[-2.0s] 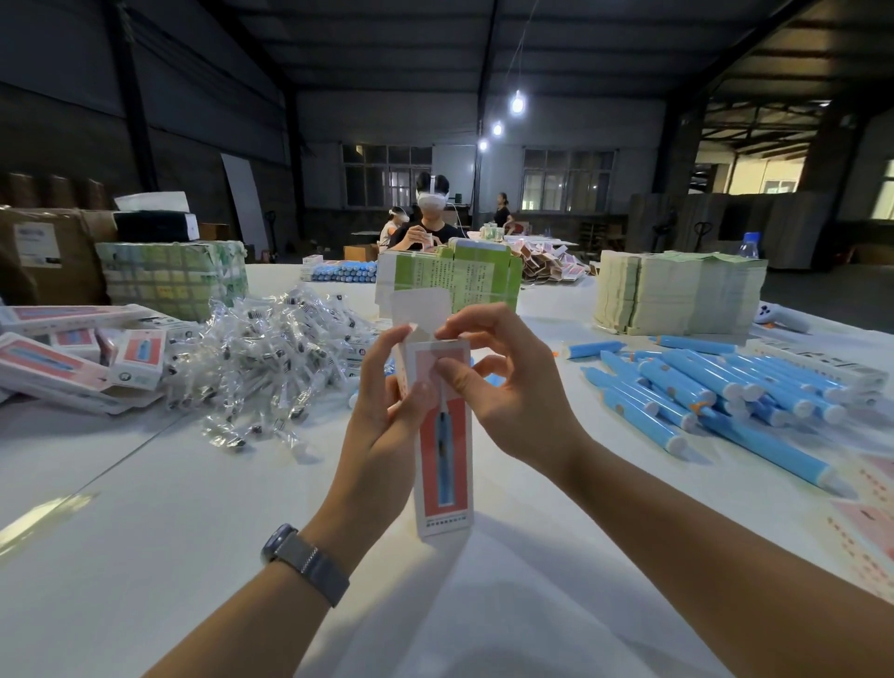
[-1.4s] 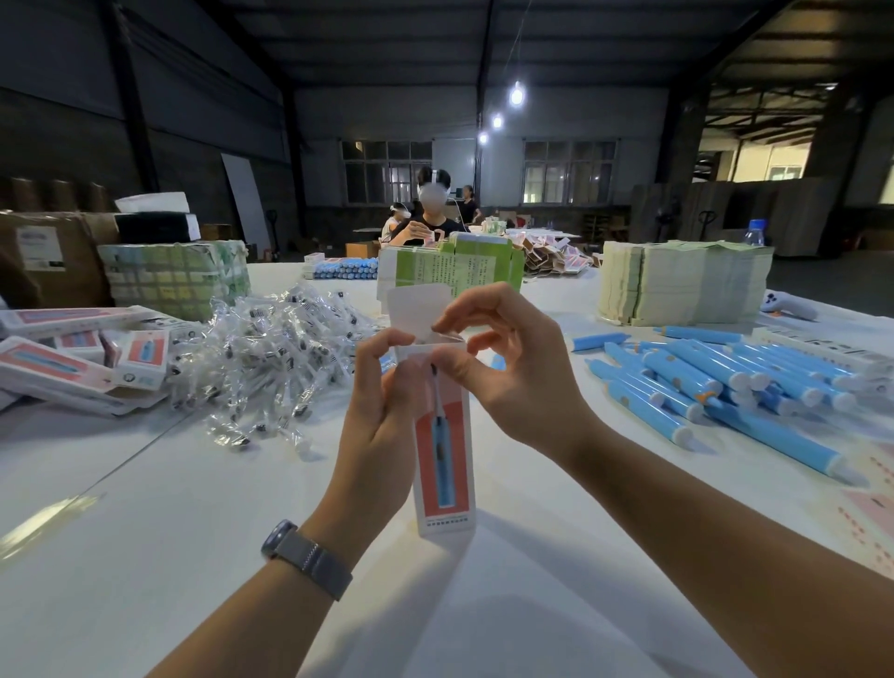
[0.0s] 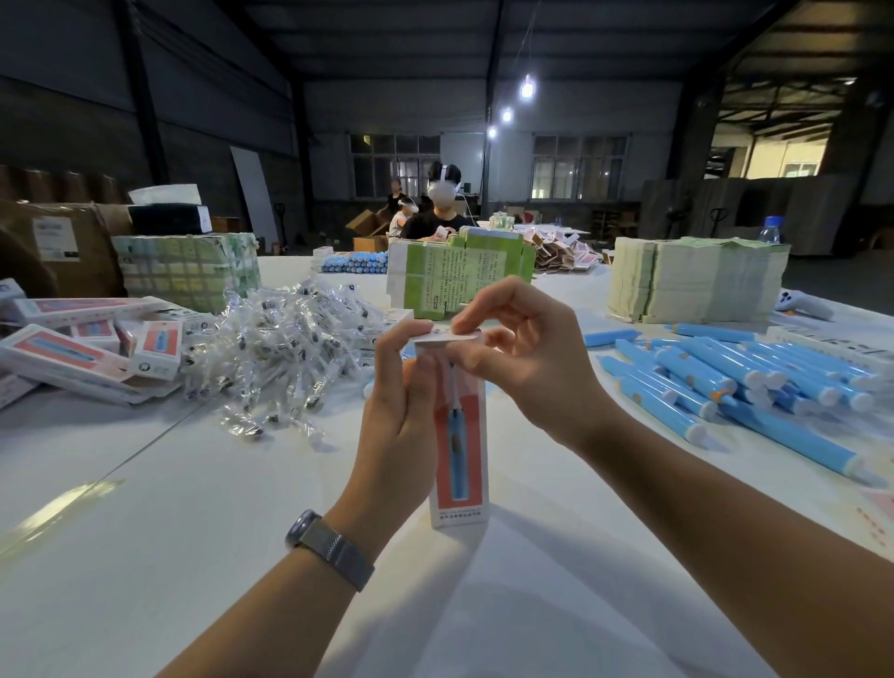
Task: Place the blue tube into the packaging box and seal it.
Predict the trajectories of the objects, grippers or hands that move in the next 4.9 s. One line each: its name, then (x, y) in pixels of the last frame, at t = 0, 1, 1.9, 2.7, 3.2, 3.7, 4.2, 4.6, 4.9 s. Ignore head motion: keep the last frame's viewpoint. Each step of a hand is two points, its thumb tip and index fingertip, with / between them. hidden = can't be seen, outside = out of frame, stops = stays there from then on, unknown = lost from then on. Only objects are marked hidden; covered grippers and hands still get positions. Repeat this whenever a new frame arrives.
pink and white toothbrush box: (455, 428) (455, 432) (452, 438) (448, 441) (439, 444) (460, 439) (490, 440) (504, 435) (708, 444)
left hand: (425, 356)/(440, 333) (431, 346)/(444, 340) (437, 355)/(440, 317) (436, 352)/(442, 344) (437, 352)/(434, 327) (433, 353)/(436, 348) (442, 351)/(440, 349) (435, 384)/(455, 319) (463, 408)/(475, 343)
right hand: (450, 347)/(466, 324) (450, 339)/(442, 339) (456, 326)/(454, 331) (463, 328)/(453, 324) (463, 323)/(437, 329) (464, 325)/(434, 331) (458, 331)/(456, 340) (441, 355)/(458, 301) (539, 360)/(551, 298)

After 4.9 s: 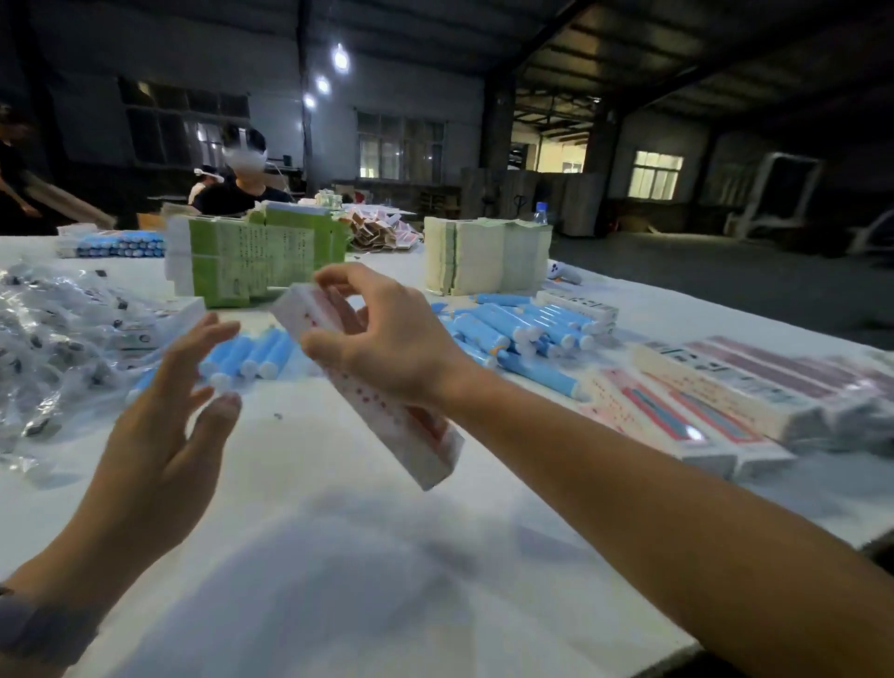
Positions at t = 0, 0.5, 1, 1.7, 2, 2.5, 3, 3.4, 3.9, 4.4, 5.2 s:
pink and white toothbrush box: (370, 387) (723, 421) (668, 400) hidden hidden hidden hidden hidden hidden hidden hidden
pink and white toothbrush box: hidden hidden hidden hidden outside outside outside (141, 289) (112, 381) (140, 398) (146, 388)
blue tube toothbrush handle: (277, 355) (277, 355) (277, 355) (277, 355) (277, 355) (277, 355) (277, 355) (277, 355) (277, 355) (277, 355) (294, 371)
left hand: (221, 397)/(227, 324) (247, 416)/(272, 393) (213, 414)/(242, 400) outside outside outside outside (178, 366)/(154, 333) (169, 387)/(167, 350) (209, 391)/(178, 362) (263, 405)/(179, 367)
right hand: (300, 335)/(313, 271) (641, 361)/(646, 362) (237, 364)/(222, 360) outside outside outside (78, 334)/(50, 317) (190, 300)/(216, 259) (126, 346)/(97, 293) (194, 326)/(148, 327) (302, 364)/(293, 353)

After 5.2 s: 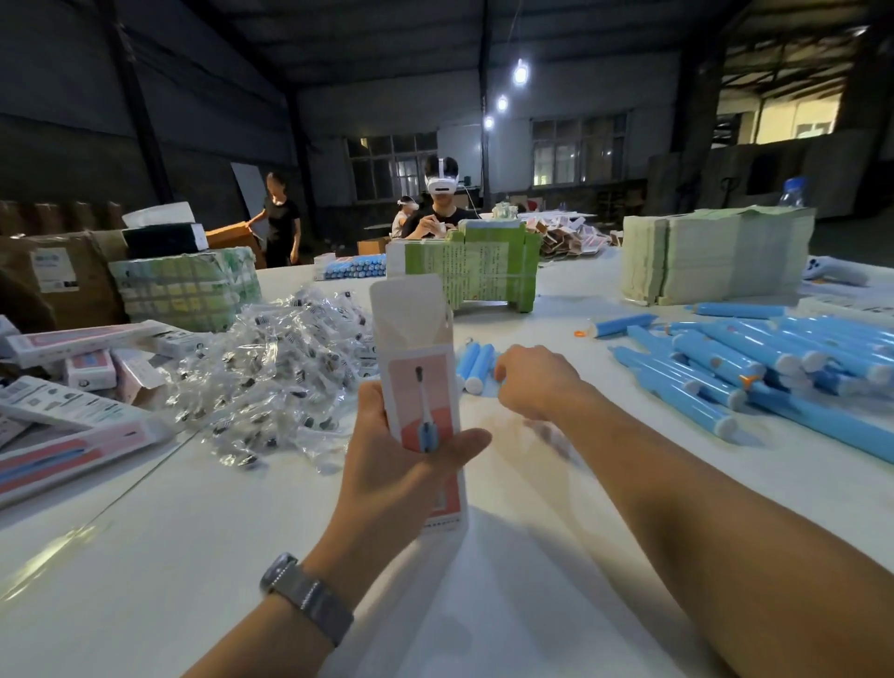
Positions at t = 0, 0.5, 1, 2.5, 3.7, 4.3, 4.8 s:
pink and white toothbrush box: (423, 426) (421, 428) (426, 431) (336, 409) (388, 426) (413, 419) (414, 439)
blue tube toothbrush handle: (511, 385) (510, 398) (514, 236) hidden hidden hidden hidden
brush head in clear wrapper: hidden hidden hidden hidden (459, 297) (429, 339) hidden
left hand: (497, 437)/(421, 389) (463, 409)/(419, 380) (461, 415)/(432, 389) (368, 367)/(324, 367) (397, 391)/(374, 383) (426, 411)/(399, 405) (422, 398)/(404, 398)
right hand: (510, 384)/(500, 371) (521, 408)/(524, 388) (479, 230)/(508, 187) (425, 336)/(412, 323) (493, 257)/(459, 265) (424, 286)/(409, 277) (421, 324)/(405, 303)

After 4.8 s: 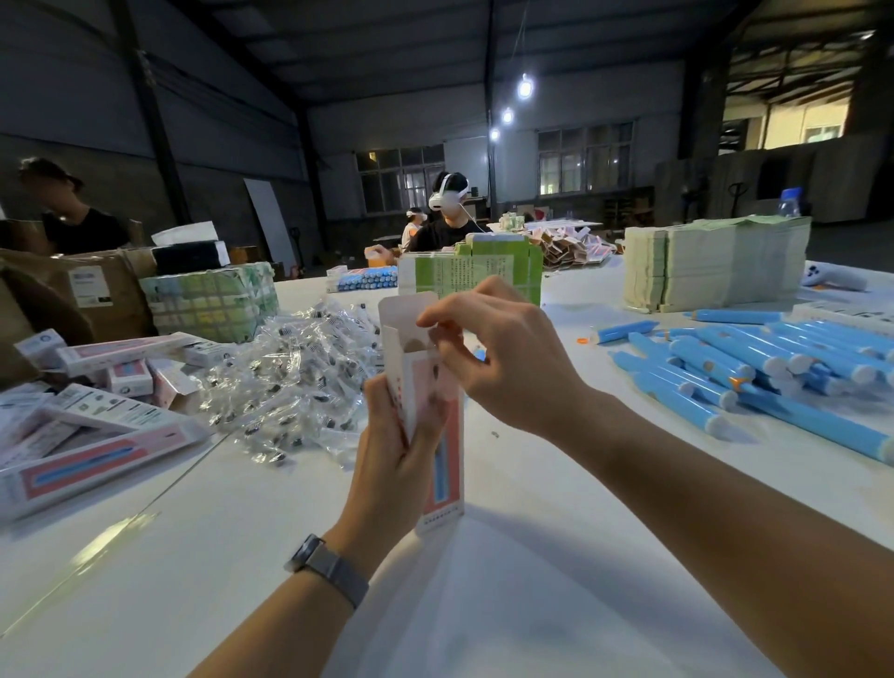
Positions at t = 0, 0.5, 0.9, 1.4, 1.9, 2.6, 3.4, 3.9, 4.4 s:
pink and white toothbrush box: (430, 431) (433, 432) (437, 437) (434, 445) (434, 442) (440, 444) stops
left hand: (437, 396)/(421, 395) (410, 378)/(381, 335) (408, 385)/(402, 339) (399, 366)/(404, 354) (400, 369)/(395, 353) (411, 370)/(409, 354) (408, 369)/(403, 352) (414, 373)/(406, 333) (413, 375)/(416, 353)
right hand: (435, 331)/(421, 313) (428, 357)/(413, 306) (436, 350)/(436, 302) (431, 360)/(437, 328) (429, 357)/(427, 293) (425, 358)/(429, 325) (422, 346)/(422, 350) (425, 336)/(423, 344) (427, 339)/(433, 352)

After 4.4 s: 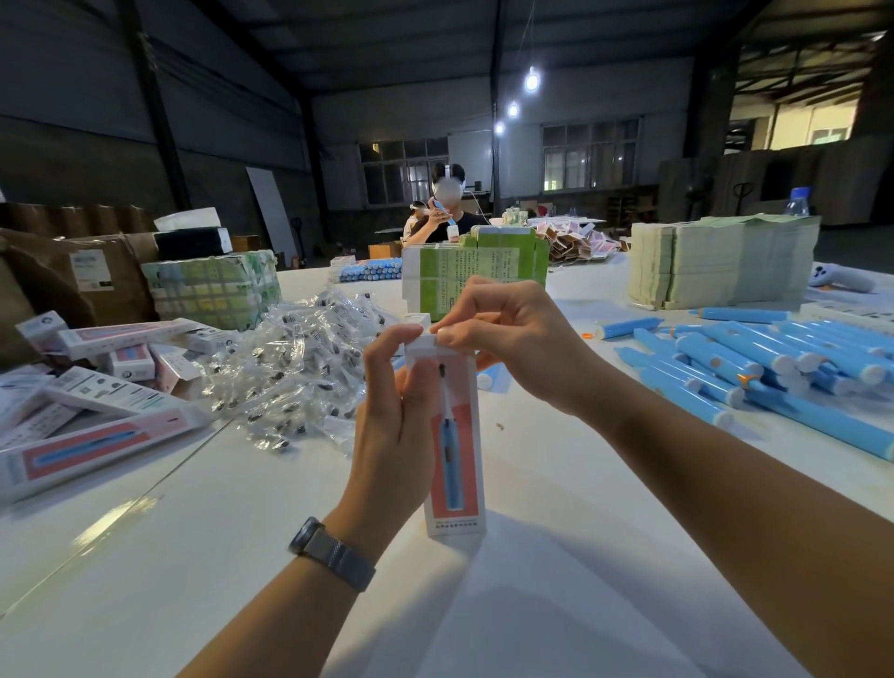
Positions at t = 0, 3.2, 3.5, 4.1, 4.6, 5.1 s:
pink and white toothbrush box: (98, 449) (98, 449) (82, 442) (276, 344) (367, 403) (356, 408)
blue tube toothbrush handle: hidden (474, 367) (474, 367) (474, 367) (487, 356) (502, 378)
left hand: (424, 362)/(428, 339) (358, 399)/(369, 401) (181, 434)/(123, 405) (339, 347)/(289, 332) (463, 423)/(403, 374) (428, 388)/(389, 384)
right hand: (438, 327)/(444, 339) (354, 372)/(335, 370) (369, 374)/(349, 371) (398, 356)/(378, 350) (467, 383)/(470, 357) (506, 389)/(505, 374)

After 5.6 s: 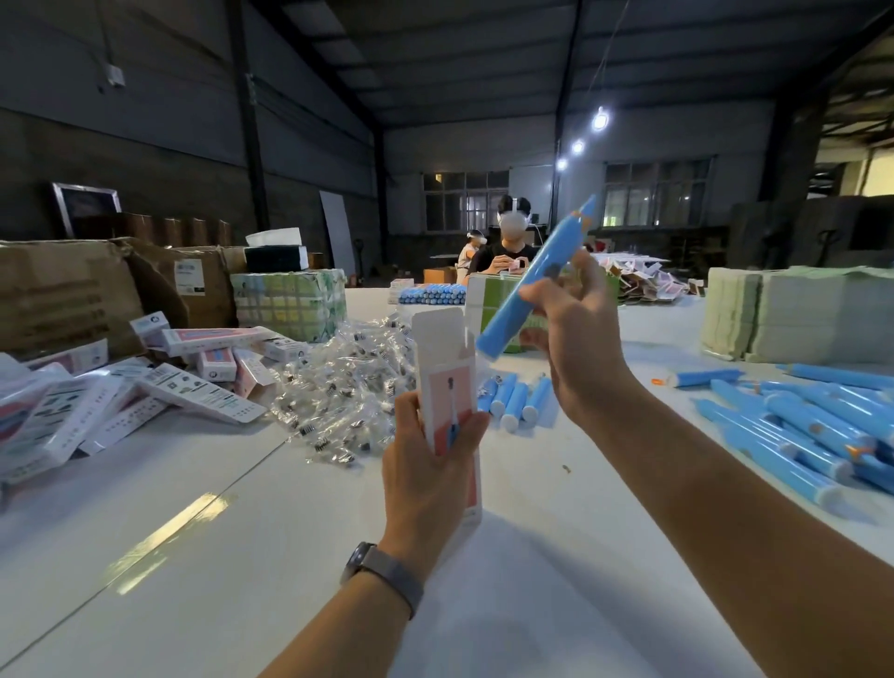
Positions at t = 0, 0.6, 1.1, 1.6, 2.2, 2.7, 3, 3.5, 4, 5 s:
pink and white toothbrush box: (451, 426) (491, 429) (450, 429) (366, 410) (442, 434) (481, 446) (467, 447) (465, 445) (462, 461) (473, 466)
blue tube toothbrush handle: (536, 280) (505, 294) hidden hidden hidden hidden hidden hidden hidden hidden
brush head in clear wrapper: hidden hidden hidden hidden (486, 289) (468, 302) hidden hidden hidden hidden
left hand: (482, 412)/(441, 409) (500, 426)/(454, 415) (478, 412)/(430, 407) (402, 397)/(353, 404) (454, 408)/(421, 397) (495, 425)/(457, 407) (489, 423)/(450, 401) (494, 421)/(433, 403) (426, 388)/(417, 351) (428, 383)/(429, 360)
right hand: (521, 284)/(539, 245) (475, 330)/(512, 226) (463, 347)/(464, 354) (412, 463)/(406, 445) (475, 292)/(494, 239) (456, 297)/(470, 257) (442, 337)/(454, 348) (434, 355)/(441, 367) (444, 372)/(455, 330) (447, 372)/(447, 367)

